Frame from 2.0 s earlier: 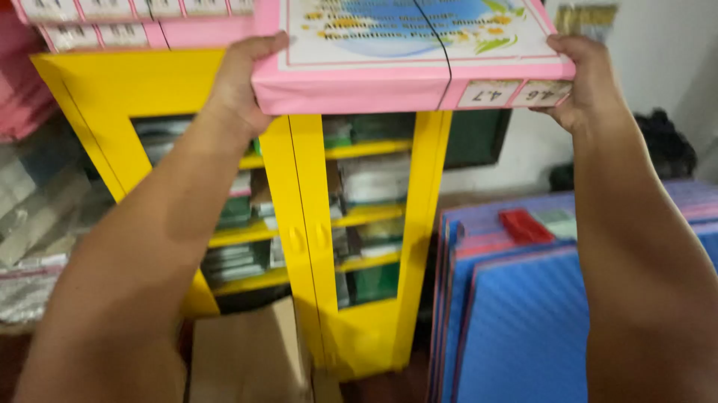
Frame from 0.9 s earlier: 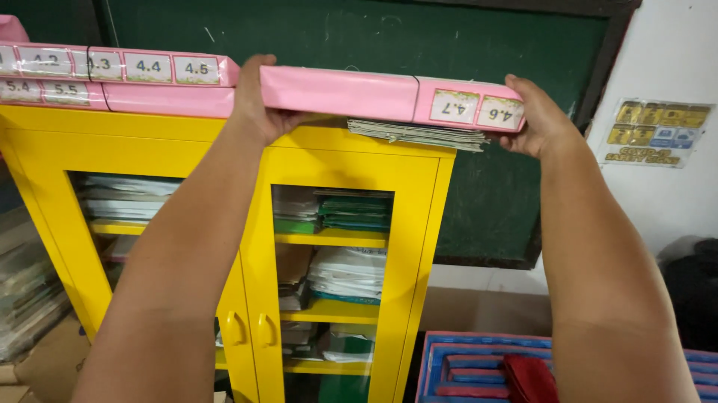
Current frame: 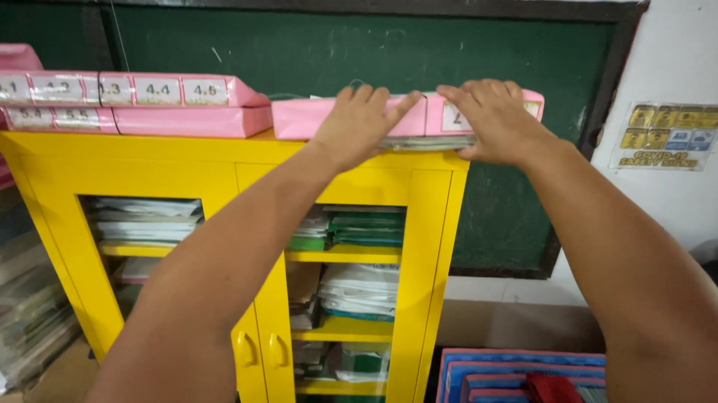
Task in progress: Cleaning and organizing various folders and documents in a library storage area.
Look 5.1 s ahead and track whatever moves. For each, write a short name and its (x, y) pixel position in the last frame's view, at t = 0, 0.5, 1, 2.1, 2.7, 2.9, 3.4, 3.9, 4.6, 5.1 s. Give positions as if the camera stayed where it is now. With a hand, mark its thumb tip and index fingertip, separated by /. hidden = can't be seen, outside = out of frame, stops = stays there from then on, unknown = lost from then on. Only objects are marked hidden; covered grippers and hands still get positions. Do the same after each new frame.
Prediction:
pink wrapped document box: (406, 115) (361, 116) (355, 126) hidden hidden hidden hidden hidden hidden hidden
brown cleaning cloth: hidden hidden outside outside outside outside (3, 391) outside outside outside
left hand: (387, 147)/(414, 93) (344, 148)/(369, 96) (329, 164)/(353, 109) outside outside outside outside outside outside outside
right hand: (457, 153)/(440, 90) (406, 151)/(398, 91) (387, 170)/(386, 101) outside outside outside outside outside outside outside

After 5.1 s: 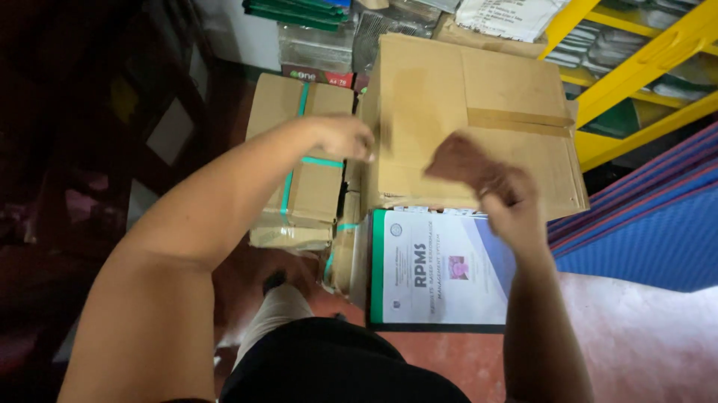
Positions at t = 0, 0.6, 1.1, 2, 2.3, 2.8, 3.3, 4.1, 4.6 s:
brown cleaning cloth: (469, 166) (511, 162) (488, 171) stops
left hand: (367, 152)/(368, 145) outside outside outside outside outside outside outside outside
right hand: (488, 188)/(488, 180) (441, 111)/(460, 86) outside outside outside outside outside outside (397, 37)/(392, 37)

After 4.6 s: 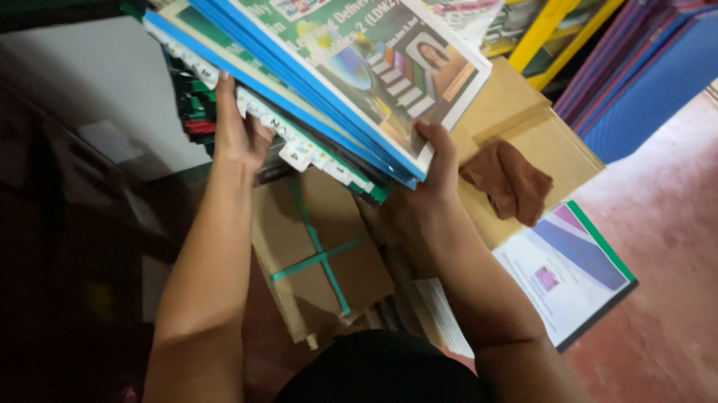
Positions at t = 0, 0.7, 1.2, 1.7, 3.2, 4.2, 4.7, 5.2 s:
stack of blue and green folders: (331, 81) (402, 150) (407, 148) (473, 141) (486, 135) (505, 127) (512, 132) (498, 126)
blue folder with green printed cover: (365, 56) (434, 130) (423, 113) (505, 107) (537, 111) (580, 100) (587, 106) (557, 96)
left hand: (223, 74)/(247, 75) (369, 208)/(341, 183) (399, 212)/(405, 223) (419, 98)/(399, 93) (435, 160)/(369, 160) (488, 212)/(529, 154) (502, 172)/(534, 155) (466, 196)/(516, 141)
right hand: (420, 126)/(412, 127) (527, 171)/(532, 179) (492, 129)/(473, 136) (534, 137)/(511, 145) (552, 166)/(543, 127) (556, 170)/(551, 174) (484, 206)/(482, 203) (487, 198)/(486, 197)

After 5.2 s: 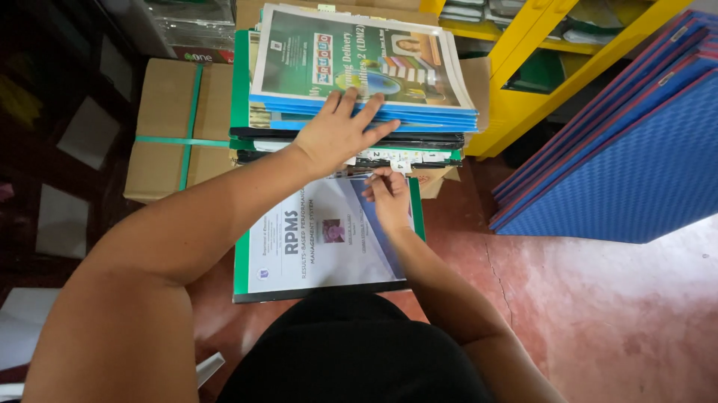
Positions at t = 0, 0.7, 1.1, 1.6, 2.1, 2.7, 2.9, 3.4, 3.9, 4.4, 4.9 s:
brown cleaning cloth: hidden hidden (355, 200) (455, 255) (392, 210) (382, 144) (351, 189) (374, 240) (365, 238) (352, 222) (351, 211)
stack of blue and green folders: (357, 90) (356, 79) (345, 92) (331, 102) (345, 105) stops
blue folder with green printed cover: (361, 60) (357, 52) (350, 72) (336, 82) stops
left hand: (340, 162)/(394, 120) (337, 156)/(392, 105) (363, 144)/(380, 135) (350, 161)/(371, 144) (384, 203)/(379, 194) (331, 121)/(332, 122) (305, 206)/(326, 195) (312, 307)/(318, 296) (324, 279)/(311, 277) (300, 214)/(285, 205) (301, 223)/(283, 198)
right hand: (375, 177)/(374, 174) (342, 162)/(338, 170) (387, 217)/(391, 208) (460, 217)/(446, 202) (440, 145)/(400, 149) (432, 127)/(429, 110) (437, 208)/(409, 191) (420, 296)/(417, 255) (406, 287)/(400, 275) (407, 204)/(411, 182) (357, 242)/(354, 219)

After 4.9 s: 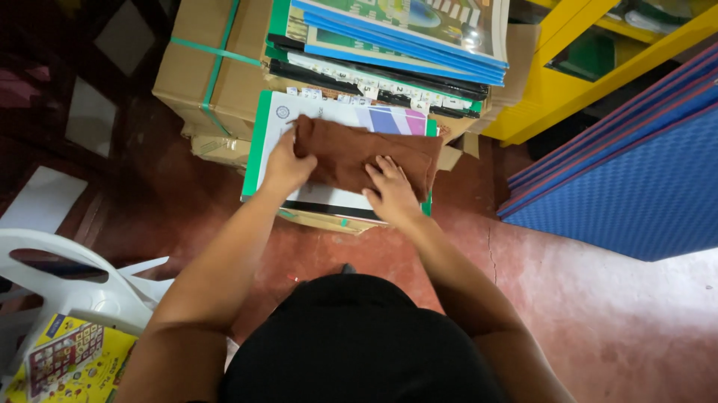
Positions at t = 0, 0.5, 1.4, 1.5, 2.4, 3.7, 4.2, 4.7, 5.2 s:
brown cleaning cloth: (366, 157) (376, 153) outside (452, 5) outside outside outside outside outside
left hand: (312, 157)/(298, 125) (371, 142)/(378, 124) (337, 59)/(359, 32) (346, 53)/(365, 34) (341, 60)/(343, 32) outside outside outside outside
right hand: (365, 191)/(367, 167) (382, 155)/(389, 131) (454, 43)/outside outside outside (414, 33)/(400, 4) outside outside outside

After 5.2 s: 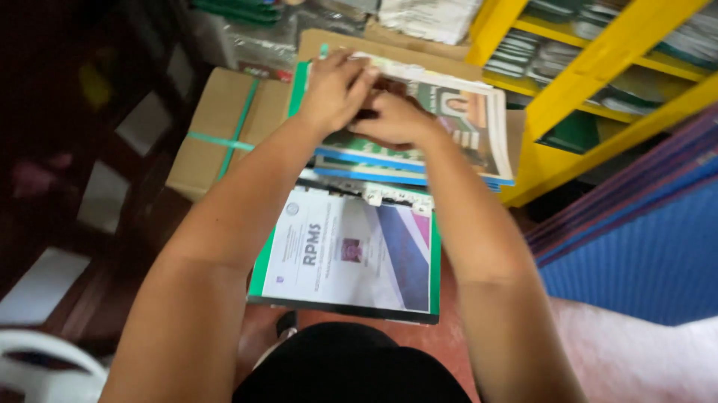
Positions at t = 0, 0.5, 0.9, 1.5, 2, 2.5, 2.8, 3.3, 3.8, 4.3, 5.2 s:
brown cleaning cloth: (381, 103) (363, 104) (373, 104) (365, 111) (399, 65) (412, 106) (405, 79) (379, 54) (504, 131) (555, 191) (508, 77)
blue folder with green printed cover: (413, 118) (413, 118) (413, 118) (413, 118) (413, 118) (413, 118) (413, 118) (413, 118) (400, 75) (455, 68) (392, 97)
left hand: (372, 73)/(370, 62) (388, 109)/(380, 91) (417, 129)/(396, 102) (385, 137)/(371, 109) (422, 79)/(407, 52) (428, 108)/(426, 70) (367, 87)/(350, 73) (365, 98)/(345, 72) (391, 87)/(359, 90) (398, 87)/(412, 80) (420, 164)/(432, 156)
right hand: (352, 128)/(342, 113) (405, 107)/(422, 83) (419, 100)/(427, 91) (436, 112)/(440, 88) (444, 113)/(447, 90) (433, 68)/(437, 36) (380, 90)/(386, 70) (345, 54)/(361, 30) (491, 119)/(504, 98) (537, 181)/(532, 145) (493, 64)/(521, 26)

